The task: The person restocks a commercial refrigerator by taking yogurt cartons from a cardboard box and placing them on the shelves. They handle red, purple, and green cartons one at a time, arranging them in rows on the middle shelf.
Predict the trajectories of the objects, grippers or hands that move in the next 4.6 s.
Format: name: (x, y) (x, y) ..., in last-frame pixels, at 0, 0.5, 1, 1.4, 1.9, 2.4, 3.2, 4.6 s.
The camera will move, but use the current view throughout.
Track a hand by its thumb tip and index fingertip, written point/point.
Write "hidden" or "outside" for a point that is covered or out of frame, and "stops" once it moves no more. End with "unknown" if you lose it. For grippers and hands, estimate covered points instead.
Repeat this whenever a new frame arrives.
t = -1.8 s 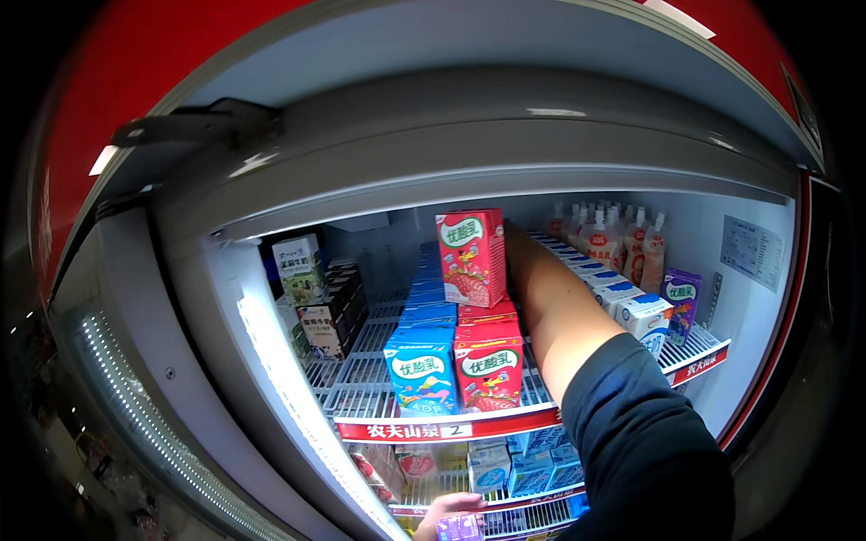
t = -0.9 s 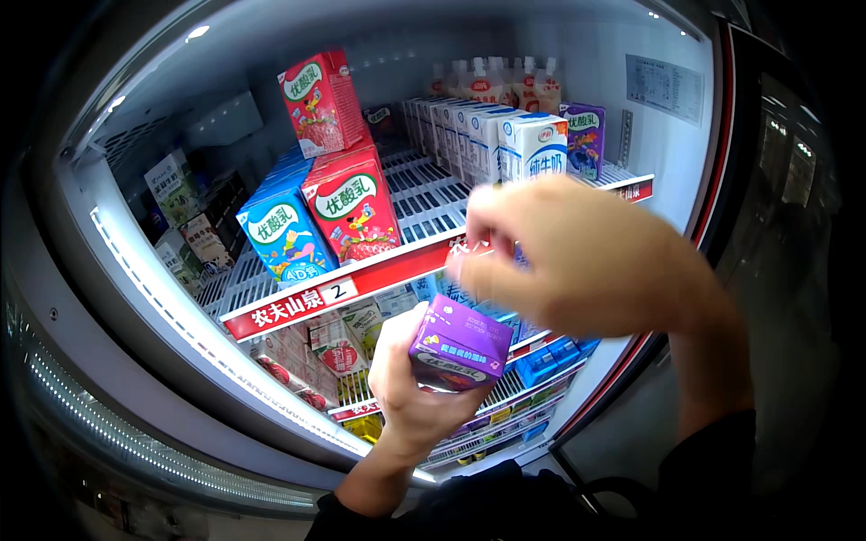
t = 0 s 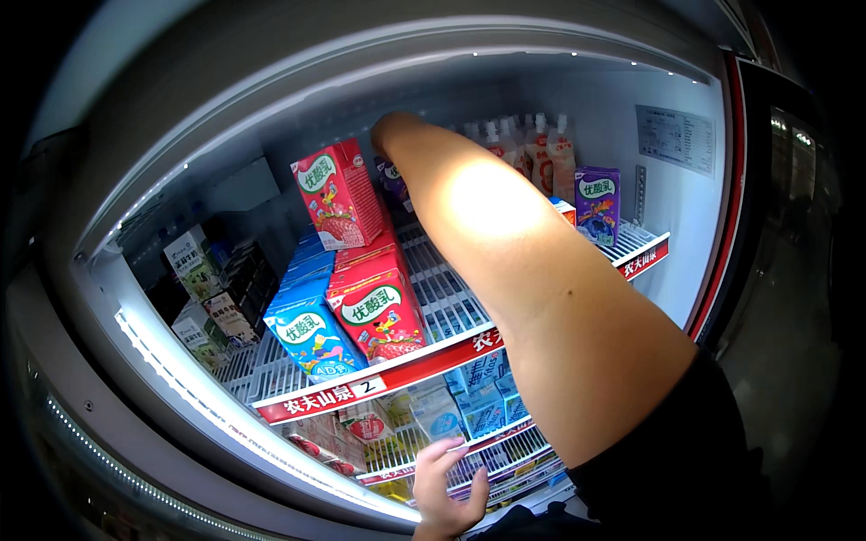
purple yogurt carton: (394, 183) (401, 197) (408, 190) (413, 185) (399, 194) (399, 194) (399, 194) hidden
left hand: (485, 471)/(464, 448) (506, 469)/(494, 439) (458, 475)/(441, 456) (485, 478)/(475, 456) (534, 468)/(527, 433) (441, 188)/(473, 200) (468, 187)/(523, 179) outside
right hand: (408, 179)/(410, 162) (395, 182)/(395, 174) (390, 177)/(396, 167) (404, 167)/(413, 153) (425, 148)/(452, 127) (558, 159)/(523, 191) (537, 169)/(508, 188) outside

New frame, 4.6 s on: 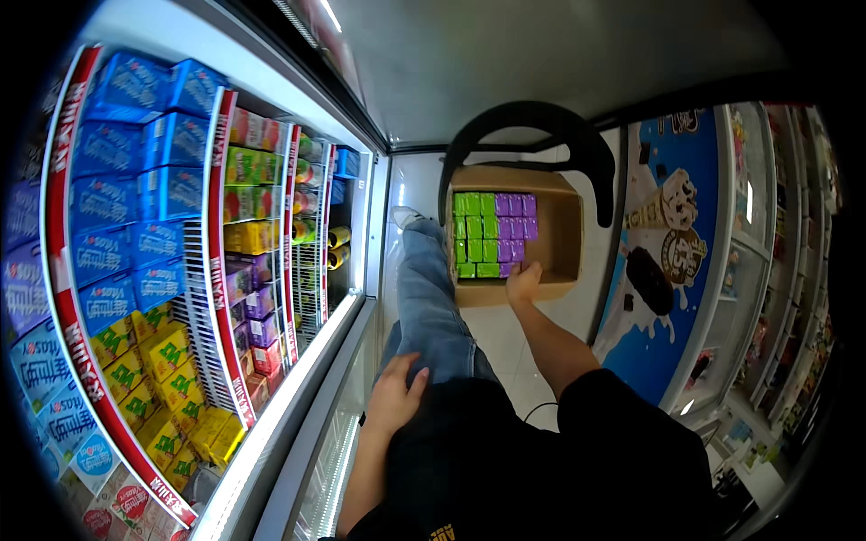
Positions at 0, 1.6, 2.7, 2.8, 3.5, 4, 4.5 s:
purple yogurt carton: (511, 269) (432, 356) (410, 351) (405, 359) (383, 367) outside hidden
purple yogurt carton: hidden (506, 270) (512, 270) (510, 270) (470, 281) hidden hidden
left hand: (424, 371)/(416, 356) (446, 372)/(423, 341) (430, 369)/(404, 346) (427, 373)/(401, 351) (399, 385)/(385, 327) outside/(125, 522) unknown
right hand: (518, 263)/(526, 264) (502, 278)/(510, 264) (508, 269)/(523, 259) (503, 267)/(524, 258) (495, 264)/(490, 266) unknown

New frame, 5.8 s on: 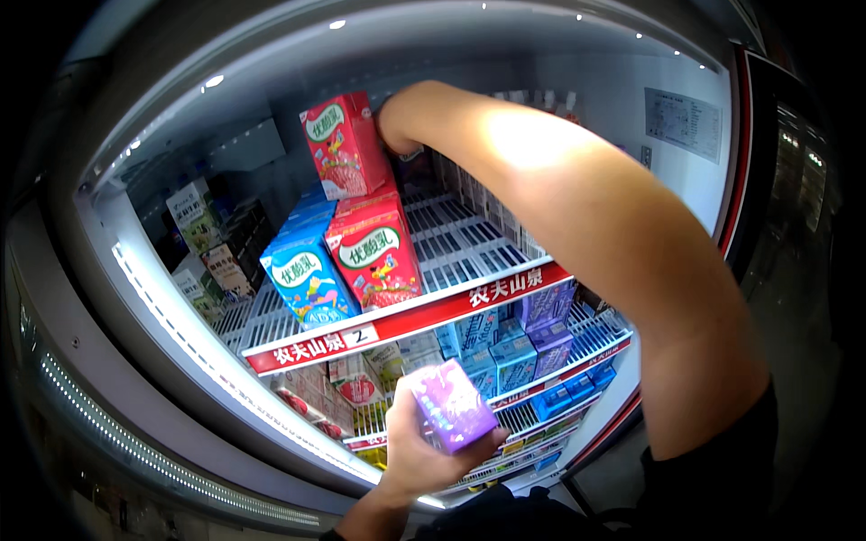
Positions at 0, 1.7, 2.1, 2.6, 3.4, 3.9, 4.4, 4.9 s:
purple yogurt carton: (451, 406) (412, 163) (407, 160) (420, 162) stops
left hand: (509, 438)/(457, 379) (453, 434)/(436, 405) (456, 434)/(438, 408) (463, 433)/(447, 407) (504, 465)/(500, 436) outside/(482, 540) outside outside
right hand: (408, 141)/(407, 137) (393, 145)/(402, 132) (392, 150)/(405, 136) (400, 145)/(405, 139) (387, 141)/(394, 131) (520, 461)/(511, 457) outside outside

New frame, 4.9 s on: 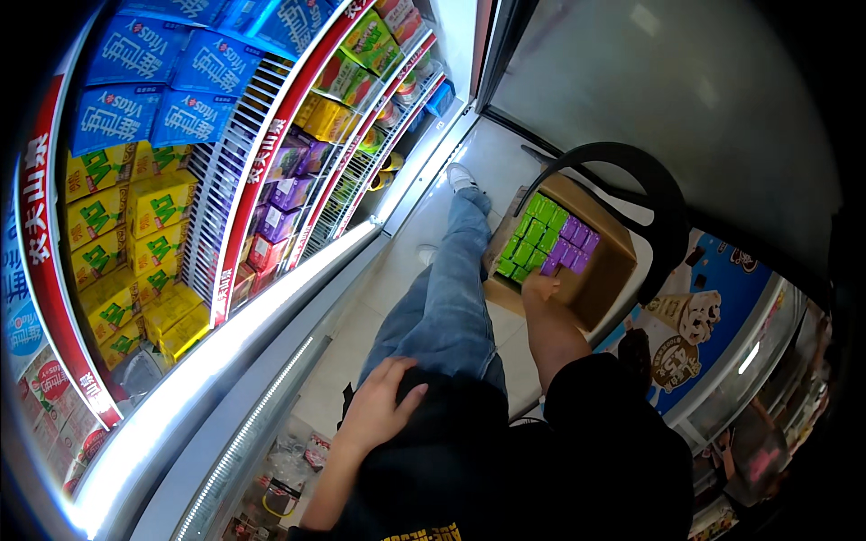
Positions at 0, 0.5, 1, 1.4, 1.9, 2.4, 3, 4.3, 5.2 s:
purple yogurt carton: (549, 269) (551, 270) (520, 310) (463, 325) (447, 317) (462, 307) (168, 502) (67, 467) hidden
purple yogurt carton: (579, 262) (579, 262) (579, 262) (575, 258) (582, 268) (551, 257) (125, 488) hidden hidden
left hand: (423, 387)/(414, 364) (444, 367)/(437, 346) (497, 336)/(502, 287) (459, 346)/(455, 307) (450, 341)/(436, 300) (473, 350)/(471, 254) (198, 536)/(124, 449) unknown
right hand: (535, 265)/(553, 274) (545, 267)/(547, 264) (542, 315)/(532, 305) (587, 254)/(589, 263) (586, 264)/(575, 272) (589, 265)/(565, 260) unknown

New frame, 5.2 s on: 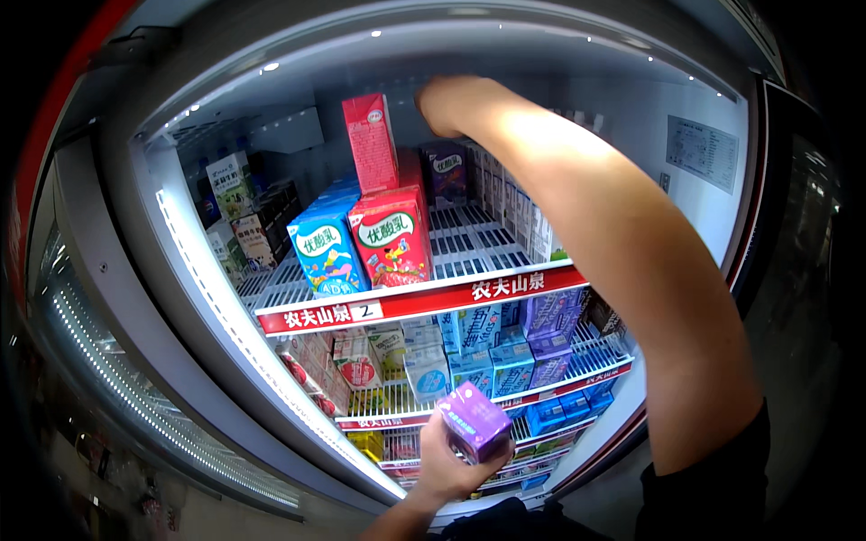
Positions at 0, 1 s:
purple yogurt carton: (475, 421) (453, 169)
left hand: (513, 450)/(483, 404) (530, 446)/(508, 400)
right hand: (450, 123)/(446, 120) (457, 171)/(456, 137)

